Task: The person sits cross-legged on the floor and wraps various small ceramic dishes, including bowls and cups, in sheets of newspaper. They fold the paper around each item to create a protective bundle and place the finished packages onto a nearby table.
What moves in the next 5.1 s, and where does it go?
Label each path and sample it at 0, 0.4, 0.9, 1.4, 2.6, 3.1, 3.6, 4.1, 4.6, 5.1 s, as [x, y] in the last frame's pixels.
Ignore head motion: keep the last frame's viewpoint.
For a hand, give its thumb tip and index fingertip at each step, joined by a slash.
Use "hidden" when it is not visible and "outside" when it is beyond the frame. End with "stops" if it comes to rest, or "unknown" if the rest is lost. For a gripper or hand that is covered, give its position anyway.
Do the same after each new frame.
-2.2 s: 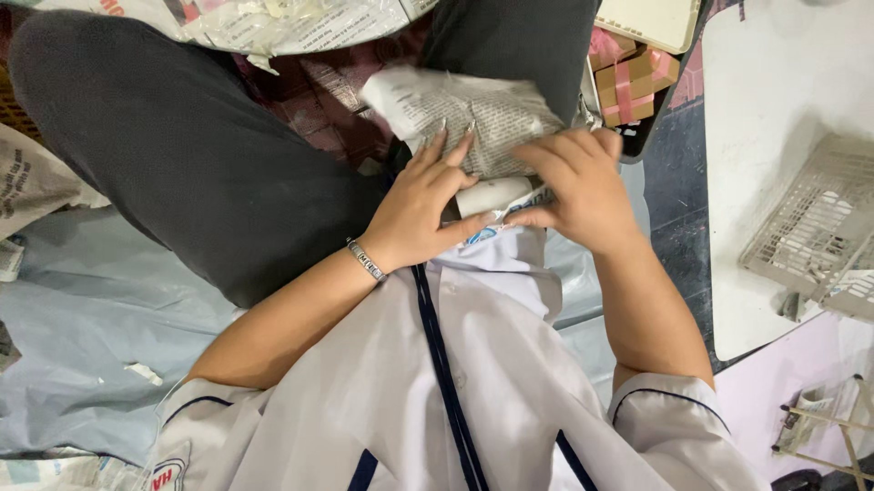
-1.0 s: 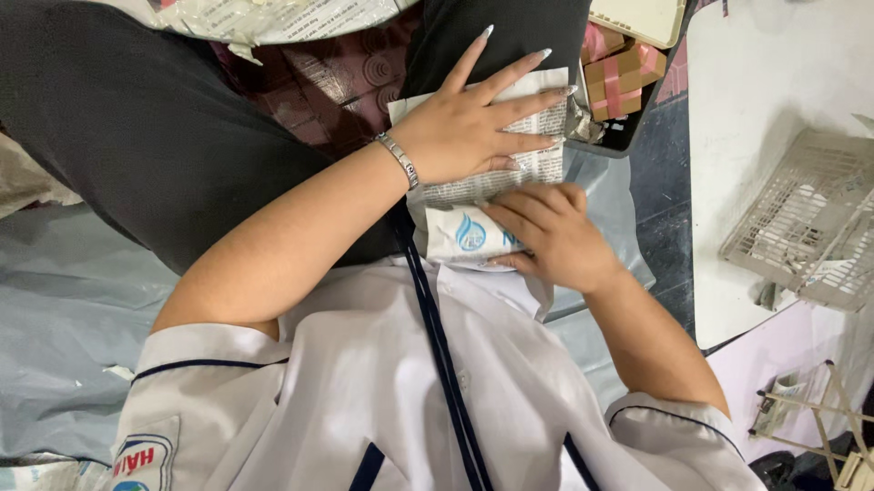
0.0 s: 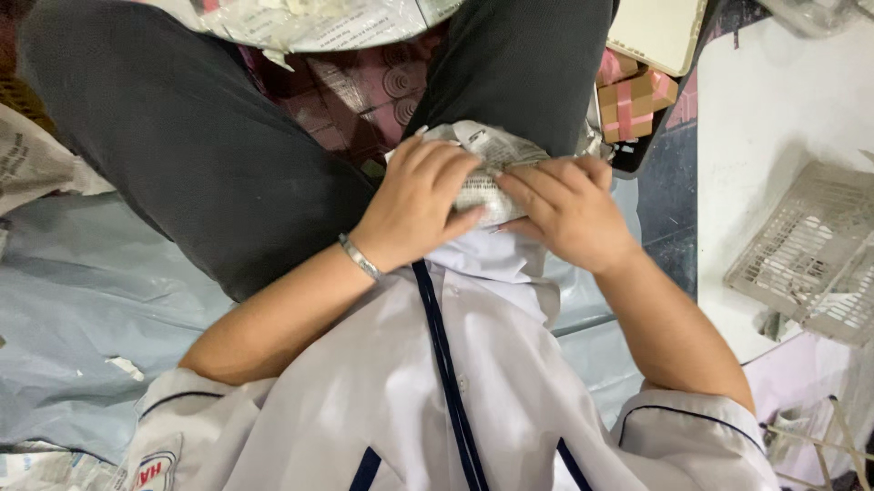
newspaper sheet with blue water-drop logo: [486, 177] [491, 162] [471, 120] [418, 198] [449, 189] [451, 163] [461, 164] [484, 146] [516, 181] [526, 198]
left hand: [486, 223]/[477, 166] [475, 207]/[478, 141] [442, 211]/[422, 163] [471, 243]/[474, 151] [462, 192]/[432, 137] [459, 183]/[429, 120] [458, 165]/[448, 116] [517, 180]/[545, 150] [507, 246]/[494, 144] [536, 209]/[558, 195]
right hand: [510, 222]/[500, 174] [503, 211]/[495, 162] [482, 176]/[510, 106] [460, 249]/[485, 182] [423, 239]/[468, 205] [429, 222]/[465, 187] [462, 186]/[473, 170] [484, 197]/[522, 117] [486, 194]/[512, 134] [497, 179]/[501, 140]

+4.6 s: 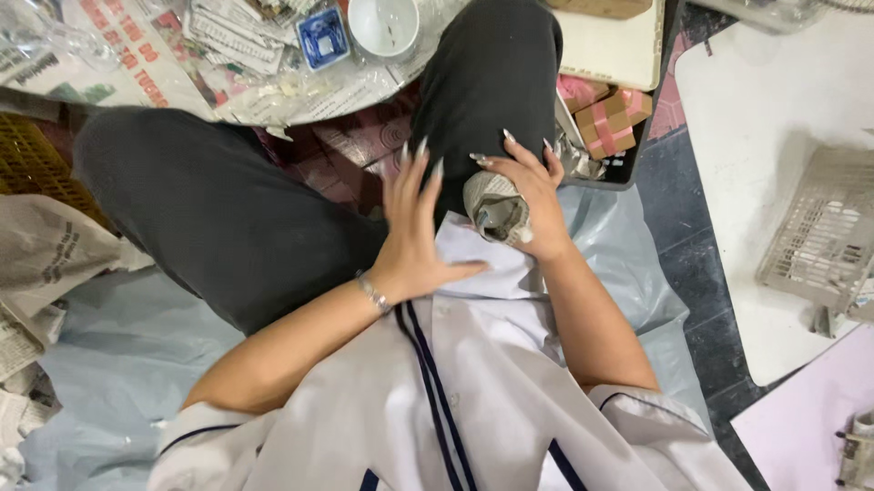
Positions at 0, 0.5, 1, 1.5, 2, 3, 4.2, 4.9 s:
newspaper sheet with blue water-drop logo: [497, 207] [505, 222] [502, 197] [494, 212] [477, 212] [387, 178] [370, 195] [374, 199]
left hand: [493, 268]/[464, 179] [513, 231]/[531, 216] [528, 233]/[533, 217] [511, 223]/[498, 195] [492, 220]/[461, 164] [421, 175]/[395, 149] [359, 169]/[361, 150] [383, 197]/[377, 163]
right hand: [472, 222]/[487, 166] [479, 208]/[478, 173] [478, 205]/[476, 174] [497, 249]/[539, 160] [475, 213]/[467, 185] [432, 181]/[426, 125] [575, 168]/[621, 123] [381, 236]/[397, 168]

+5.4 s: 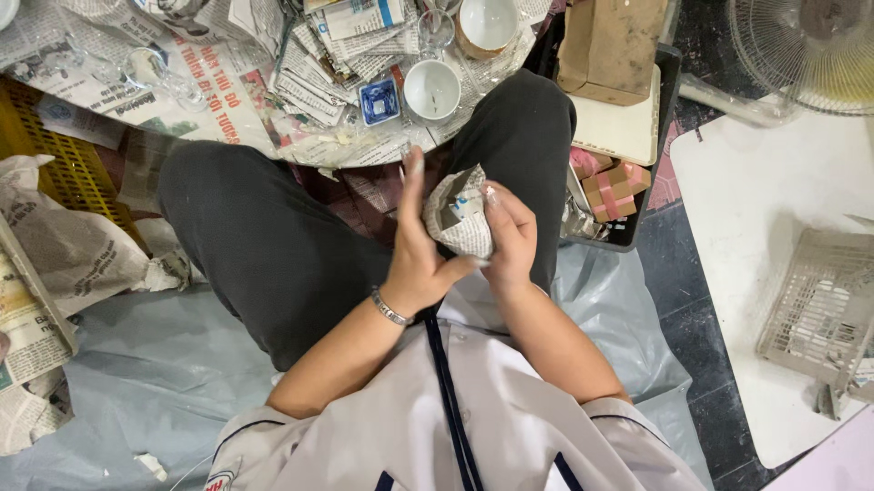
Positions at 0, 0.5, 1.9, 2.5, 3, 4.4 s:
newspaper sheet with blue water-drop logo: [460, 215] [462, 248] [330, 112] [309, 57] [334, 63] [312, 57]
left hand: [484, 259]/[434, 168] [467, 249]/[452, 220] [326, 124]/[303, 90] [313, 109]/[274, 14] [356, 95]/[298, 31] [313, 80]/[307, 44]
right hand: [493, 206]/[476, 189] [488, 177]/[447, 198] [378, 99]/[361, 83] [369, 28]/[345, 27] [378, 9]/[340, 20] [343, 59]/[336, 34]

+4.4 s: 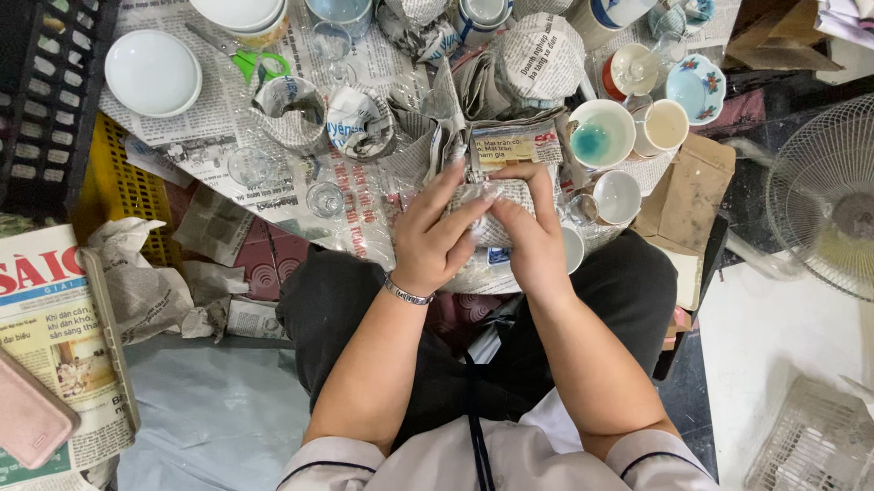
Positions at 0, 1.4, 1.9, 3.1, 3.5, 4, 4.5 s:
newspaper sheet with blue water-drop logo: [489, 213] [423, 20] [413, 53] [429, 68] [428, 71] stops
newspaper sheet with blue headline and photo: [412, 123] [412, 123] [412, 123] [412, 123] [416, 84] [422, 147] [528, 248]
left hand: [476, 224]/[480, 194] [366, 207]/[363, 150] [364, 181]/[385, 152] [402, 170]/[407, 151] [359, 169]/[377, 156] [421, 175]/[384, 145] [482, 248]/[478, 230]
right hand: [499, 205]/[497, 182] [409, 47]/outside [399, 85]/[396, 27] [405, 63]/[447, 68] [420, 118]/[442, 94] [459, 130]/[466, 121] [548, 284]/[583, 234]

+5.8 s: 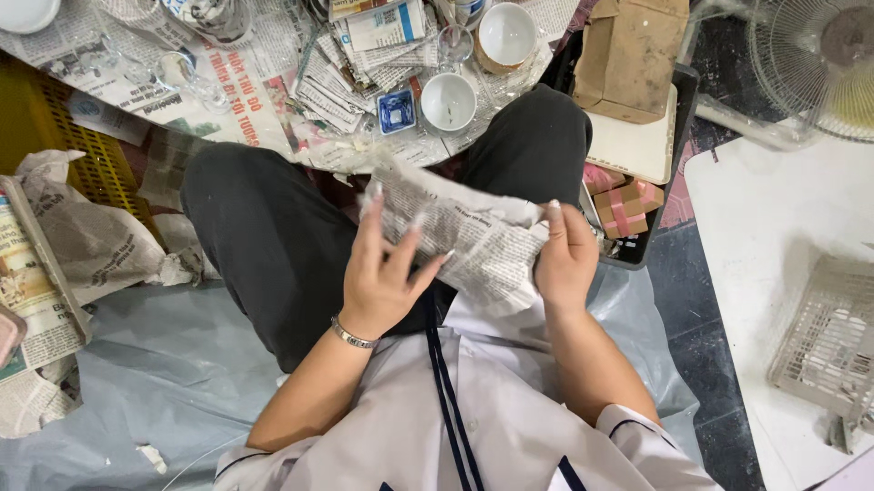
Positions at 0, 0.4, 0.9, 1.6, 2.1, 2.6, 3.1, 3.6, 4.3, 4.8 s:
newspaper sheet with blue headline and photo: [462, 239] [492, 277] [499, 235] [528, 205] [521, 182] [514, 184] [516, 185] [523, 190] [510, 155] [519, 242]
white bowl with turquoise center: outside outside outside outside outside outside outside outside [514, 223] [528, 216]
left hand: [443, 256]/[412, 215] [471, 314]/[471, 254] [461, 337]/[514, 311] [517, 301]/[548, 242] [527, 293]/[561, 232] [527, 292]/[563, 232] [530, 290]/[561, 233] [530, 288]/[562, 230] [518, 282]/[535, 242] [513, 265]/[505, 195]
right hand: [549, 209]/[535, 215] [529, 212]/[521, 220] [580, 153]/[580, 160] [570, 111]/[579, 91] [531, 22]/outside [481, 22]/[481, 1] [483, 19]/[485, 2] outside [525, 257]/[525, 248] [537, 256]/[538, 233]

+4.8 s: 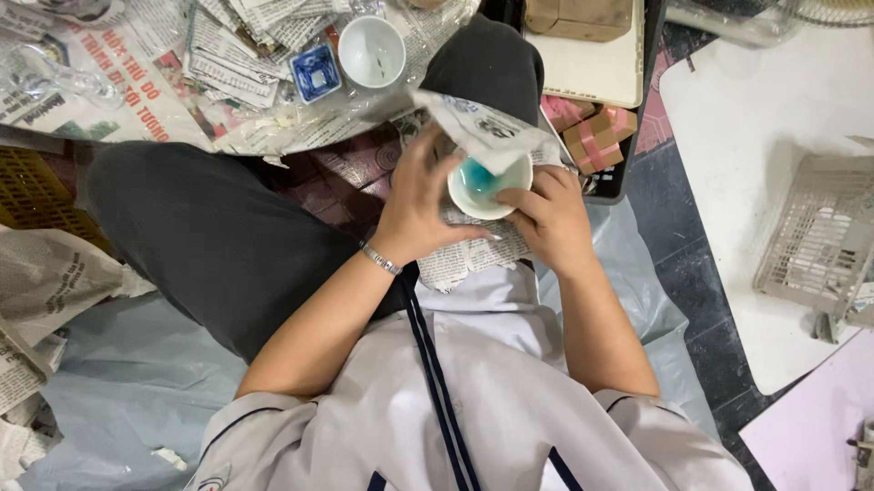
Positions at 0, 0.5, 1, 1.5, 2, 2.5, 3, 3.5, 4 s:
newspaper sheet with blue headline and photo: [471, 218] [477, 219] [464, 187] [448, 187] [453, 146] [477, 143] [462, 132] [465, 140] [460, 154]
white bowl with turquoise center: [489, 179] [481, 173] [476, 174] [481, 163] [477, 165] [477, 154] [478, 145] [470, 168] hidden
left hand: [482, 233]/[459, 160] [487, 212]/[450, 120] [478, 207]/[468, 141] [431, 280]/[422, 214] [452, 200]/[452, 192] [477, 163]/[477, 133] [476, 220]/[470, 182] [459, 212]/[465, 203] [433, 210]/[444, 204]
right hand: [507, 219]/[503, 195] [541, 231]/[548, 209] [494, 219]/[496, 205] [495, 204]/[501, 188] [495, 215]/[490, 197] [477, 213]/[490, 195] [485, 208]/[486, 185] [523, 173]/[518, 144] [492, 204]/[491, 195]

